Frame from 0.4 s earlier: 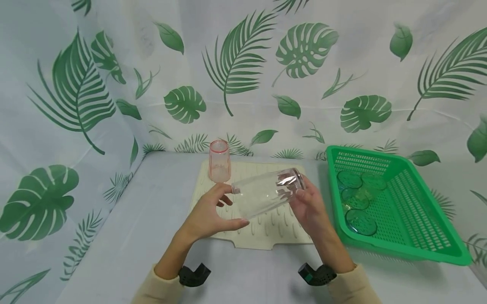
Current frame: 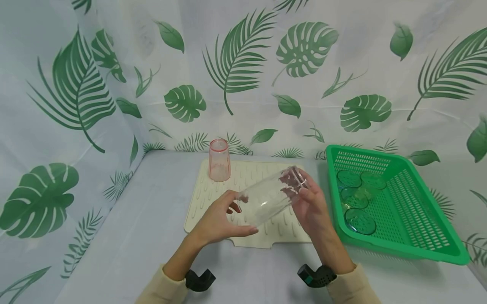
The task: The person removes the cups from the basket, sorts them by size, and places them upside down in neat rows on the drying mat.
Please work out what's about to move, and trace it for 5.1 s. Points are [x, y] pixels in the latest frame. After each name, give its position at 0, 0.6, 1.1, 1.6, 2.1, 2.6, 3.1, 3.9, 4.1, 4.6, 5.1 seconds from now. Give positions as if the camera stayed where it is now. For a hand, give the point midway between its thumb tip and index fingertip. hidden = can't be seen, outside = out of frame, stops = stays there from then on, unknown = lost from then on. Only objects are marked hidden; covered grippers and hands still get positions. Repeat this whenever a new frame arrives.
tall clear glass: [271, 197] [282, 204] [279, 203] [275, 198] [266, 183] [259, 173] [254, 167] [252, 165] stops
left hand: [260, 213] [228, 207] [212, 214] [209, 217] [206, 220] stops
right hand: [300, 178] [294, 184] [291, 181] [286, 180] [276, 165] [270, 155] [265, 150] [263, 149] [263, 149] [264, 148] [274, 144]

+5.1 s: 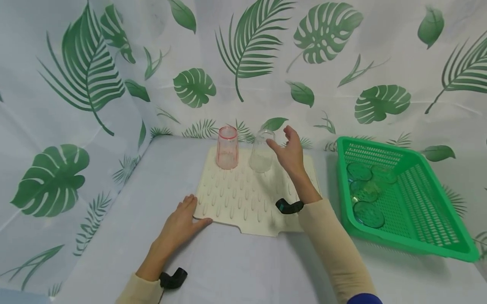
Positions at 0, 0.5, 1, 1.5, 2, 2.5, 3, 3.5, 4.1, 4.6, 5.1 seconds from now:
right hand: [285, 133] [301, 137] [325, 142] [337, 146] [346, 148] [356, 151] [372, 157] [379, 169] [372, 185] [367, 201] [368, 198]

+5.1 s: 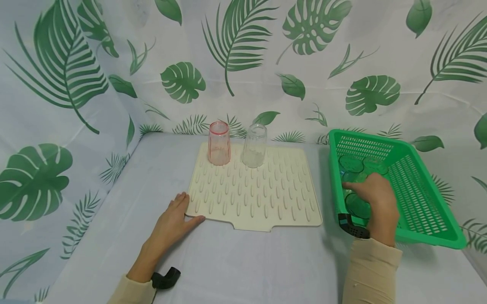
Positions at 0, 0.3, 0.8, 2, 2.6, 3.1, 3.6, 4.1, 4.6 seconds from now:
small yellow-green cup: [357, 183] [360, 178] [363, 169] [336, 157] [319, 157] [301, 159] [277, 168] [257, 179] [251, 185]
right hand: [360, 189] [367, 177] [378, 162] [350, 150] [331, 152] [311, 157] [287, 166] [266, 180] [259, 185]

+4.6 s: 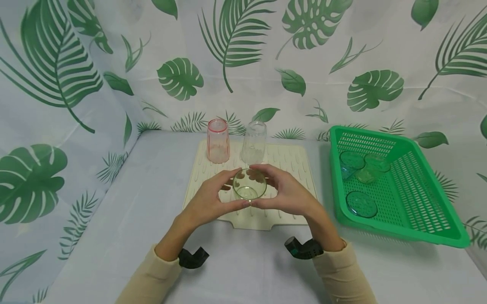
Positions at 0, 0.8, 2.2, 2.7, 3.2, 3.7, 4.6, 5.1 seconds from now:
small yellow-green cup: [250, 187] [244, 188] [246, 176] [248, 177] [247, 175] [245, 174] [227, 174] [219, 169]
left hand: [255, 186] [251, 188] [242, 184] [231, 177] [213, 192] [207, 201] [203, 203] unknown
right hand: [259, 184] [253, 186] [263, 174] [268, 172] [263, 171] [259, 169] [237, 166] [229, 161]

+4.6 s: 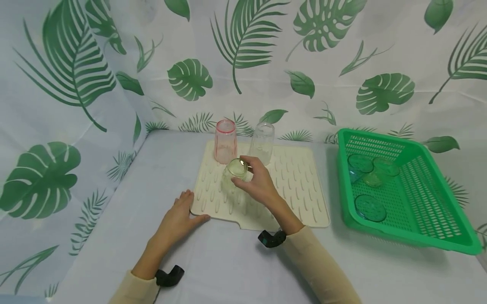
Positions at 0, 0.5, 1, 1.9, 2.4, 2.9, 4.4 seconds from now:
small yellow-green cup: [235, 175] [227, 170] stops
right hand: [245, 167] [237, 162] [233, 160] [235, 160] [248, 160] [266, 160] [319, 151]

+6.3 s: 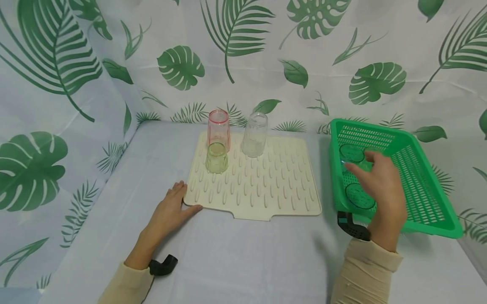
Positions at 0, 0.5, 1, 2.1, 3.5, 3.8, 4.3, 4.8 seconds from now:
wide translucent blue cup: [359, 197] [359, 197] [359, 197] [358, 191] [371, 157] [363, 154] [351, 150] [340, 151]
right hand: [365, 157] [365, 171] [361, 178] [363, 180] [384, 149] [375, 146] [364, 142] [352, 140]

